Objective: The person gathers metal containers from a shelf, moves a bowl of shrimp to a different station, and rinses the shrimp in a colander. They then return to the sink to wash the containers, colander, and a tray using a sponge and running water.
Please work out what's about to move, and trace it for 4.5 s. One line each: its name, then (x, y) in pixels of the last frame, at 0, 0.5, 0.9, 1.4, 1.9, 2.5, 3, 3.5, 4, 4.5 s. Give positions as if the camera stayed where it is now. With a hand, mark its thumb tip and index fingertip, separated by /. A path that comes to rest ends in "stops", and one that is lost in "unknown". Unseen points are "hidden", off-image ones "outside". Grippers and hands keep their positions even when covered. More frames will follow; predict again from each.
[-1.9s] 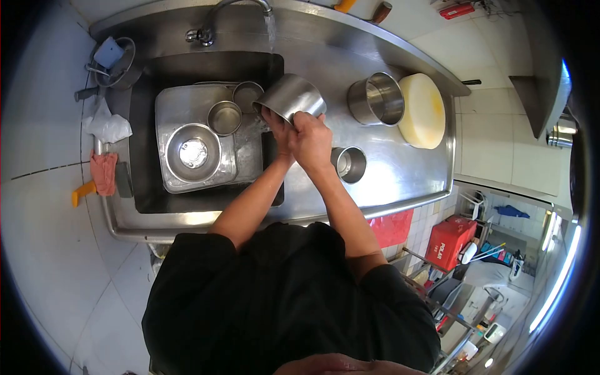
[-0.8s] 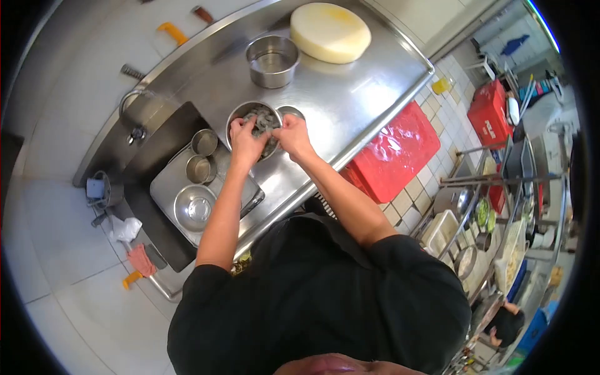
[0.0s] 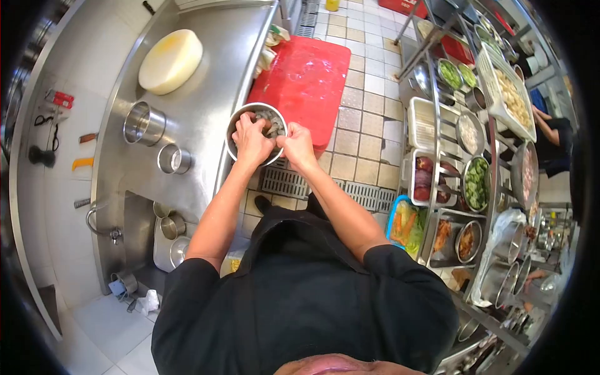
steel pot of shrimp: (257, 133) (316, 131) (399, 129) (513, 146) (553, 158) (560, 161) (550, 148) (540, 138) (531, 128) hidden
left hand: (273, 139)/(267, 128) (328, 151)/(329, 120) (400, 139)/(409, 127) (407, 85)/(408, 82) (507, 73)/(507, 71) (535, 130)/(534, 128) (527, 110)/(525, 108) (524, 98)/(523, 98) (528, 98)/(526, 95) (521, 75)/(521, 73)
right hand: (278, 141)/(286, 140) (336, 143)/(342, 143) (403, 144)/(410, 149) (518, 168)/(523, 165) (557, 175)/(557, 175) (554, 178)/(554, 180) (553, 161)/(553, 163) (537, 142)/(534, 141) (537, 139)/(534, 144) (542, 140)/(542, 142)

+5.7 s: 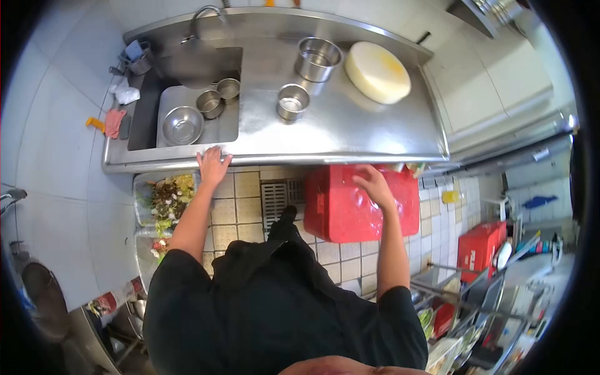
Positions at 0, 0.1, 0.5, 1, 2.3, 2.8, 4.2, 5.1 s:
small steel cup: (292, 101) (292, 101) (290, 97) (321, 108) (322, 102) (327, 107) stops
wide steel bowl: (183, 126) (183, 126) (183, 126) (183, 126) (183, 126) (182, 125) (206, 79) (178, 70)
blue and green sponge: (134, 51) (134, 51) (134, 51) (134, 51) (165, 71) (230, 89) (224, 41) (261, 108)
curved chrome faucet spout: (204, 10) (204, 10) (204, 10) (193, 12) (189, 27) stops
left hand: (232, 158)/(222, 149) (231, 157)/(220, 148) (221, 131)/(214, 128) (209, 6)/(215, 12) (169, 73)/(161, 75) (197, 128)/(195, 120) (196, 91)/(204, 88) (166, 47)/(153, 56)
right hand: (355, 179)/(357, 171) (332, 146)/(337, 134) (283, 115)/(289, 109) (312, 114)/(320, 110) (293, 89)/(298, 81) (228, 86)/(233, 86) (220, 49)/(227, 38) (260, 115)/(265, 104)

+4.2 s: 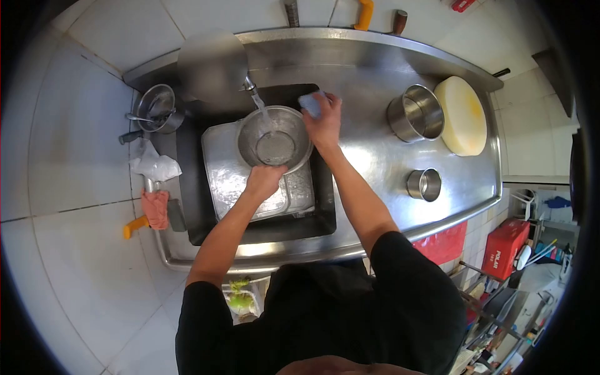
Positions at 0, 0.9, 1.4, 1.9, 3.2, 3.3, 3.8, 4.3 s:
wide steel bowl: (275, 140) (257, 177) hidden hidden hidden hidden hidden hidden
cylindrical steel container: (271, 151) (271, 151) (271, 151) (271, 151) (272, 164) (256, 162) (233, 179) (214, 168)
blue and green sponge: (311, 104) (369, 207) (369, 206) (370, 205) (269, 141) (265, 156) (147, 107) (164, 120)
left hand: (276, 178)/(285, 171) (245, 183)/(223, 198) unknown
right hand: (304, 113)/(314, 97) (366, 213)/(372, 201) unknown

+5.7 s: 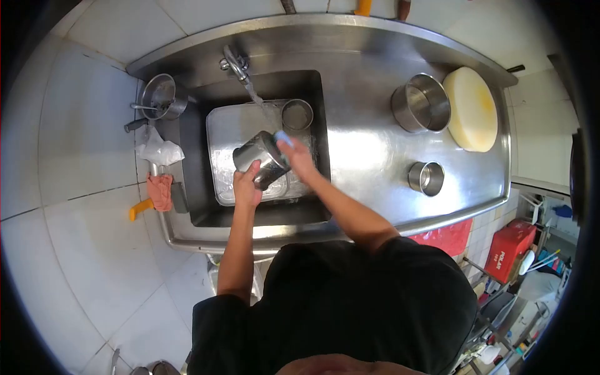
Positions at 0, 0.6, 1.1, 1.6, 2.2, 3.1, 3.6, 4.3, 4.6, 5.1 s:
cylindrical steel container: (262, 159) (274, 148) (292, 159) (298, 151) (330, 163) (318, 158) (316, 138) (299, 150) (271, 136) (261, 122)
blue and green sponge: (283, 140) (309, 162) (272, 172) (295, 169) (335, 155) (329, 148) (325, 145) (298, 164) (351, 157) (364, 183)
left hand: (255, 163)/(257, 157) (257, 170)/(264, 157) (263, 151)/(273, 148) (285, 160)/(272, 148) (311, 169)/(302, 140) (310, 145)/(304, 129) (321, 151)/(286, 132) (285, 145)/(279, 135) (258, 131)/(261, 133) (262, 124)/(266, 121)
right hand: (277, 140)/(275, 139) (306, 141)/(299, 143) (270, 193)/(275, 174) (291, 179)/(296, 164) (329, 148)/(334, 113) (310, 168)/(309, 156) (311, 169)/(305, 151) (295, 179)/(291, 163) (350, 167)/(351, 147) (366, 199)/(368, 175)

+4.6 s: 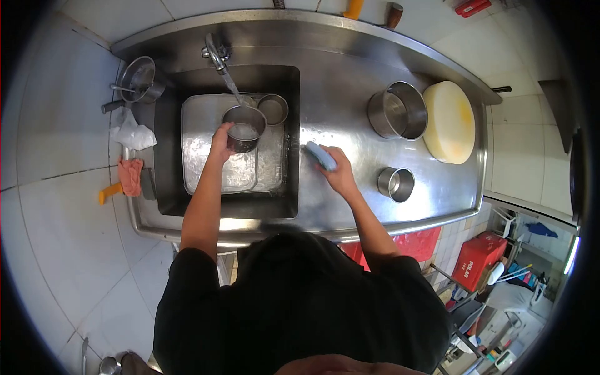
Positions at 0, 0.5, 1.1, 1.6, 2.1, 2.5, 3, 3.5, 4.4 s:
cylindrical steel container: (244, 128) (235, 114) (253, 114) (262, 133) (341, 86) stops
cylindrical steel container: (272, 110) (272, 110) (272, 110) (272, 110) (272, 110) (273, 124) (251, 140) (237, 137) (250, 148)
blue and green sponge: (321, 156) (331, 183) (330, 173) (330, 173) (330, 173) (328, 166) (252, 117) (243, 106) (241, 121)
left hand: (231, 123)/(234, 125) (236, 116)/(241, 113) (238, 114)/(236, 114) (254, 95)/(257, 95) (265, 132)/(269, 122) (270, 126)/(265, 127) (257, 162)/(264, 148) (240, 140)/(239, 131) (250, 169)/(251, 163)
right hand: (319, 166)/(321, 146) (333, 199)/(336, 175) (264, 145)/(266, 127) (280, 124)/(280, 130) (338, 104)/(343, 106) (326, 183)/(337, 162) (249, 118)/(252, 115) (240, 111)/(242, 111) (238, 118)/(237, 119)

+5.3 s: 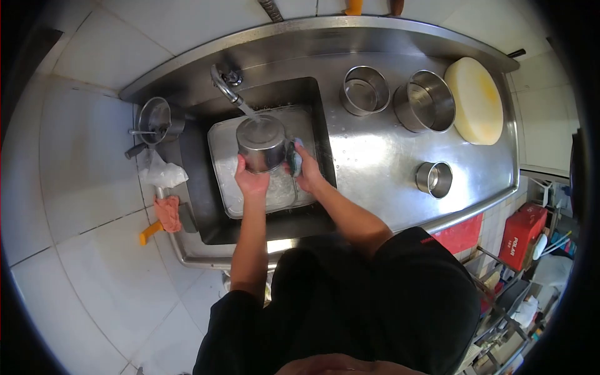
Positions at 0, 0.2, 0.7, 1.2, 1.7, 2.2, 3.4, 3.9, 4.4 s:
cylindrical steel container: (262, 142) (272, 136) (268, 135) (266, 144) (280, 142) (271, 134) (285, 154) (268, 145) (272, 137)
blue and green sponge: (295, 157) (304, 138) (267, 159) (286, 130) (293, 146) (280, 124) hidden (337, 154) (368, 177)
left hand: (239, 155)/(246, 144) (258, 159)/(265, 152) (239, 145)/(257, 136) (260, 155)/(236, 142) (276, 161)/(250, 142) (260, 148)/(241, 128) (262, 149)/(261, 129) (257, 154)/(259, 150) (276, 139)/(283, 134)
right hand: (291, 149)/(286, 147) (295, 128)/(288, 126) (268, 168)/(264, 150) (289, 146)/(279, 124) (286, 153)/(309, 130) (275, 131)/(285, 112) (263, 142)/(244, 134) (335, 153)/(339, 143) (371, 179)/(387, 159)

